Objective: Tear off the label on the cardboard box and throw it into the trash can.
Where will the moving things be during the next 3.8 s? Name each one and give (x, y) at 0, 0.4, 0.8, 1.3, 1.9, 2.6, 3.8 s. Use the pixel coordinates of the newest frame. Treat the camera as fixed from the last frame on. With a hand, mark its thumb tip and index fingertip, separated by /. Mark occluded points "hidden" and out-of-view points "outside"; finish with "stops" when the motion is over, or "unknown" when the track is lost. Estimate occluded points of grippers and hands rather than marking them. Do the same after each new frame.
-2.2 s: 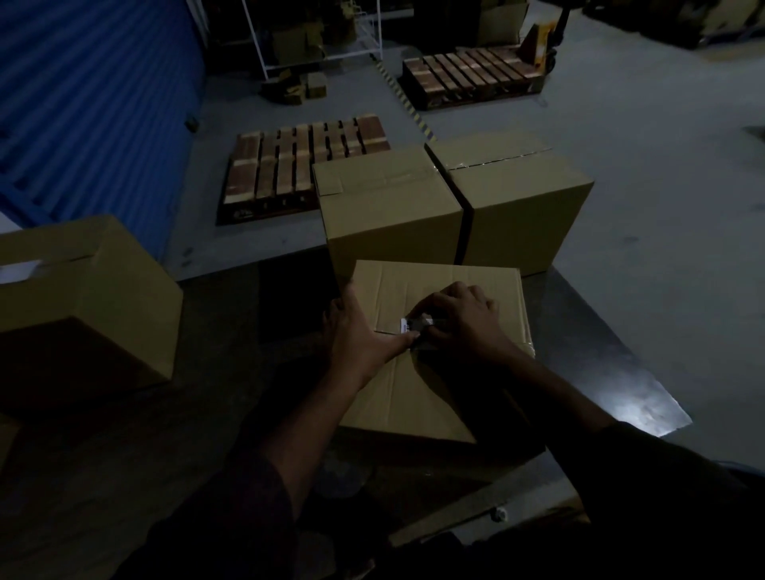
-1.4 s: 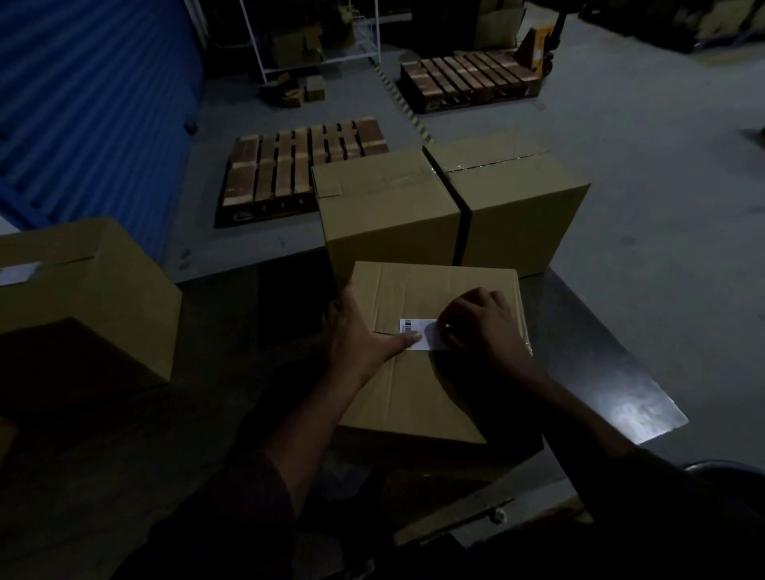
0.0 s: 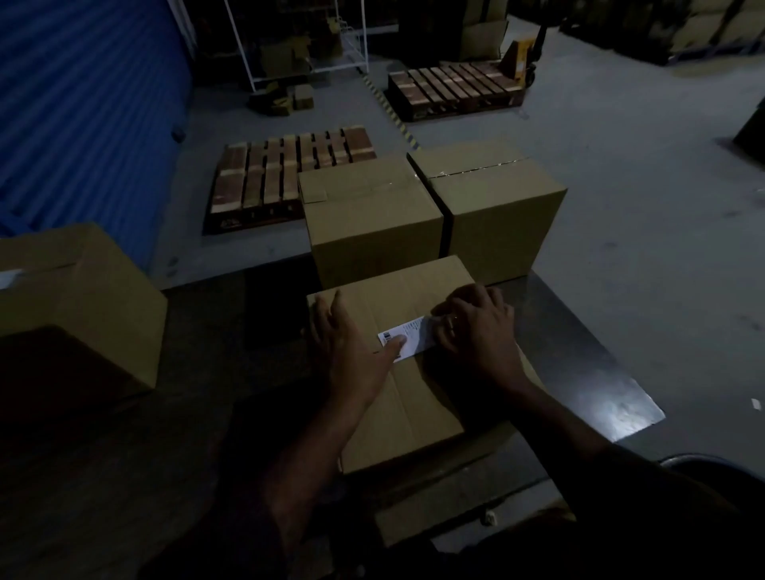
left hand: (401, 327)/(333, 284) (410, 326)/(337, 277) (410, 326)/(340, 278) (410, 326)/(340, 278) (409, 326)/(340, 278) (411, 331)/(360, 260) (414, 326)/(349, 277)
right hand: (434, 324)/(438, 308) (426, 321)/(428, 308) (429, 324)/(432, 319) (431, 321)/(427, 312) (432, 322)/(427, 312) (436, 365)/(447, 340) (420, 325)/(419, 319)

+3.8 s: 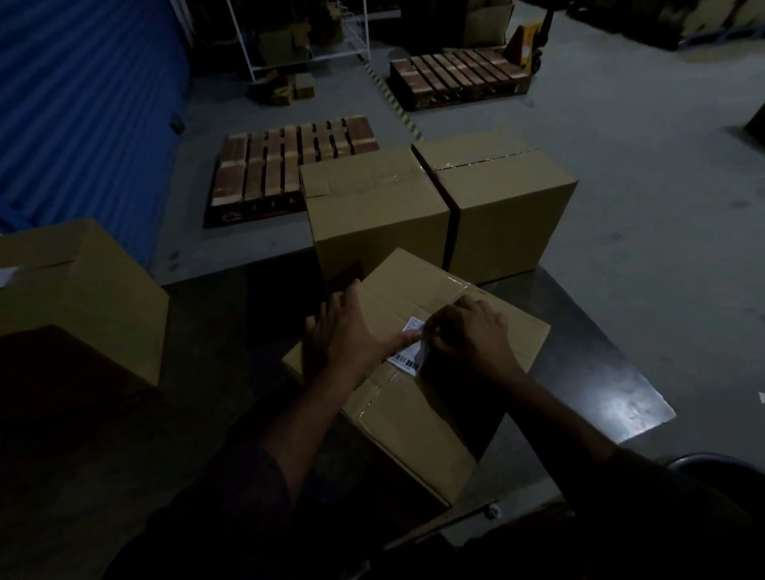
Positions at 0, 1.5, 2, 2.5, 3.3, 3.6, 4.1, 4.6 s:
taped brown cardboard box: (416, 377) (413, 374) (428, 371) (428, 369) (428, 370) (434, 370) (430, 377) (429, 378)
left hand: (421, 325)/(354, 275) (405, 314)/(350, 274) (396, 329)/(327, 289) (414, 325)/(347, 275) (418, 326)/(367, 246) (417, 320)/(359, 273) (417, 324)/(370, 283) (415, 323)/(367, 283)
right hand: (427, 325)/(426, 318) (456, 359)/(457, 339) (459, 315)/(451, 302) (430, 321)/(433, 306) (450, 373)/(454, 334) (458, 358)/(458, 319) (433, 330)/(429, 317) (429, 331)/(429, 316)

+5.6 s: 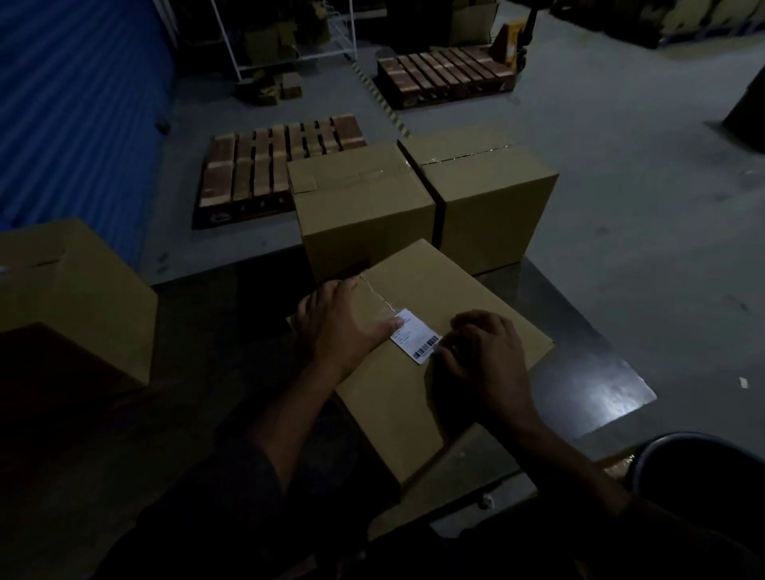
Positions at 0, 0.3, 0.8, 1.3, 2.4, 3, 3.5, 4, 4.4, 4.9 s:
taped brown cardboard box: (417, 368) (414, 364) (397, 366) (398, 365) (397, 366) (414, 356) (400, 362) (424, 360) (417, 351) (408, 358)
left hand: (402, 313)/(356, 275) (396, 312)/(345, 277) (413, 332)/(345, 275) (412, 331)/(349, 279) (409, 340)/(343, 288) (364, 319)/(323, 300) (398, 283)/(359, 243) (374, 298)/(338, 272) (361, 320)/(317, 284) (365, 303)/(331, 274)
right hand: (440, 344)/(445, 334) (443, 342)/(447, 328) (432, 323)/(430, 314) (430, 320)/(432, 311) (428, 290)/(437, 271) (460, 294)/(489, 281) (440, 380)/(468, 374) (409, 327)/(414, 305) (418, 301)/(434, 277) (385, 342)/(384, 307)

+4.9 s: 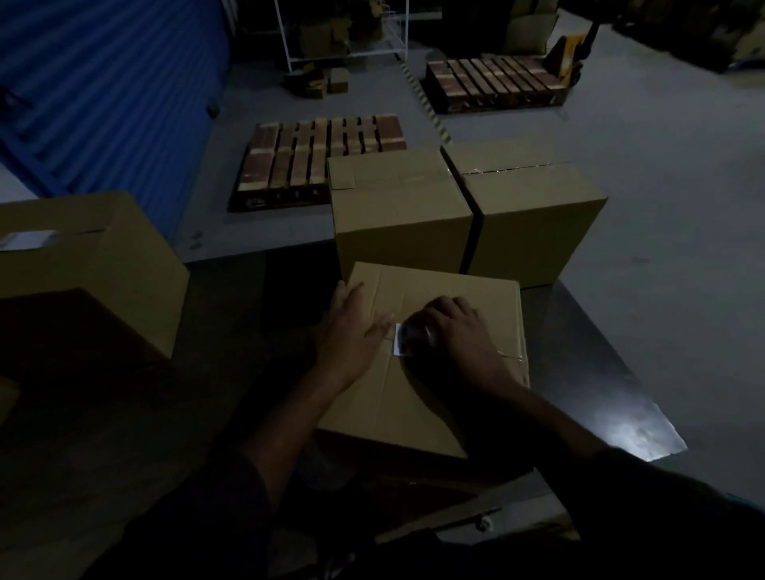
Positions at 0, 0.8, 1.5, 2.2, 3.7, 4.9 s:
taped brown cardboard box: (428, 371) (427, 372) (427, 371) (425, 370) (424, 378) (465, 372)
white barcode label: (409, 340) (397, 342) (397, 340) (396, 342) (468, 336) outside
left hand: (391, 308)/(360, 275) (404, 342)/(359, 279) (399, 342)/(360, 281) (369, 308)/(362, 280) (370, 309)/(361, 280) outside
right hand: (407, 351)/(410, 316) (406, 328)/(403, 312) (406, 316)/(399, 312) (409, 301)/(405, 307) (470, 319)/(456, 324) outside

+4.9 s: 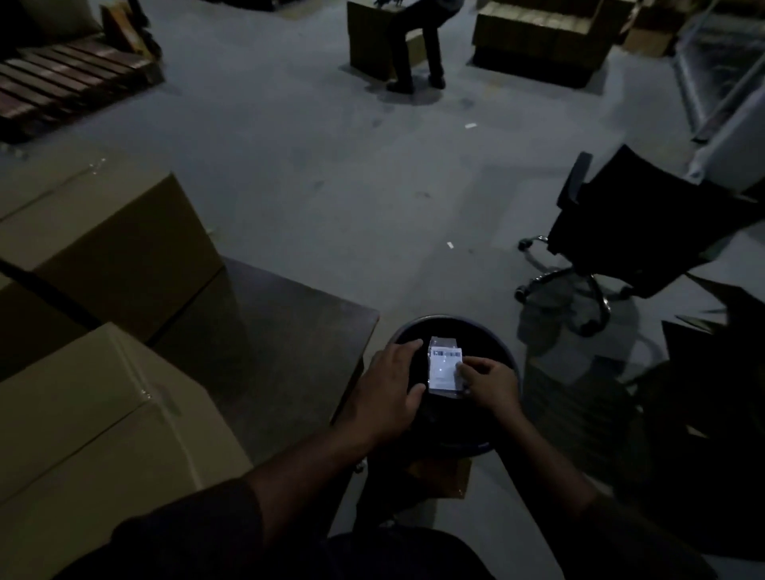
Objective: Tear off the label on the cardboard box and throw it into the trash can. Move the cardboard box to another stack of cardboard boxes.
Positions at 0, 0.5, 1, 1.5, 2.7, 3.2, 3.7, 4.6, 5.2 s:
taped brown cardboard box: (114, 460) (114, 460) (57, 508) (58, 511) outside outside outside outside outside
left hand: (424, 379)/(413, 339) (276, 337)/(263, 301) outside outside unknown
right hand: (458, 362)/(461, 364) (284, 341)/(275, 327) (3, 533)/outside (108, 450)/(145, 371) outside outside outside outside unknown

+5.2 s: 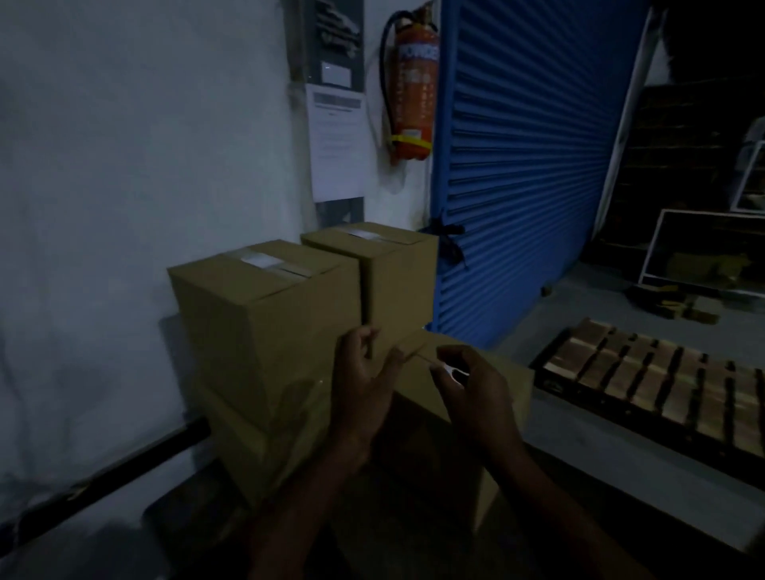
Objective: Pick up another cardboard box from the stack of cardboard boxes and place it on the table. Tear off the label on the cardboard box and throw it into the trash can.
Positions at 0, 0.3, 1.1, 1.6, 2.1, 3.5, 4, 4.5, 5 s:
taped brown cardboard box: (268, 329) (268, 329) (260, 344) (337, 411) outside outside outside outside outside
left hand: (402, 340)/(382, 323) (260, 244)/(242, 227) (197, 263)/(191, 285) (247, 317)/(252, 322) outside/(563, 569) outside outside outside outside
right hand: (434, 360)/(439, 344) (314, 293)/(331, 277) (296, 292)/(305, 273) (432, 422)/(467, 352) outside outside outside outside outside

